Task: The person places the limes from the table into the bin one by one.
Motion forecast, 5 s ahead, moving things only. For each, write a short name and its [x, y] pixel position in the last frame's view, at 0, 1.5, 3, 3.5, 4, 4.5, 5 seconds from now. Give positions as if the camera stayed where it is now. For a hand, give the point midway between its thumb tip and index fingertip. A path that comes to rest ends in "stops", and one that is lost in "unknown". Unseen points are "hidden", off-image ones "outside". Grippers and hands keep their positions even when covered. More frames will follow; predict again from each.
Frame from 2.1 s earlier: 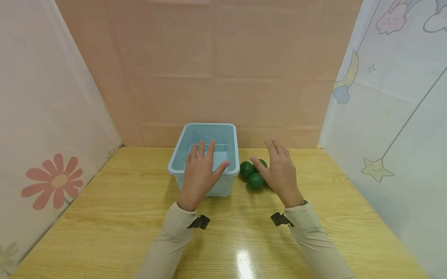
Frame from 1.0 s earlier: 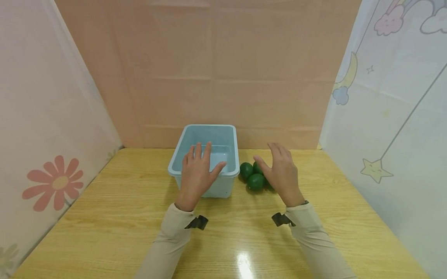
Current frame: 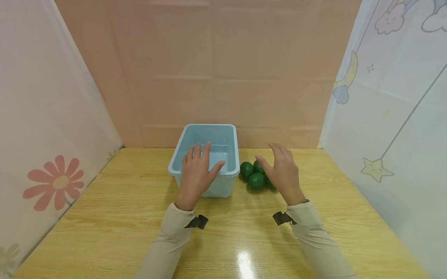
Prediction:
left hand: [219, 154] [214, 155] [209, 155] [208, 155] [206, 155] [205, 156] [201, 156]
right hand: [267, 151] [268, 153] [266, 159] [267, 160] [268, 162] [270, 163] [271, 164]

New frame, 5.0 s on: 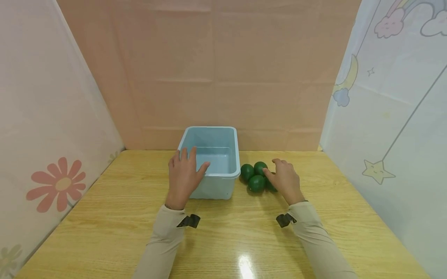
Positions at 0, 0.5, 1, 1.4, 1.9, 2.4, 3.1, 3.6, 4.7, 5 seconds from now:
right hand: [273, 166] [274, 168] [274, 169] [275, 170] [275, 171] [275, 173] stops

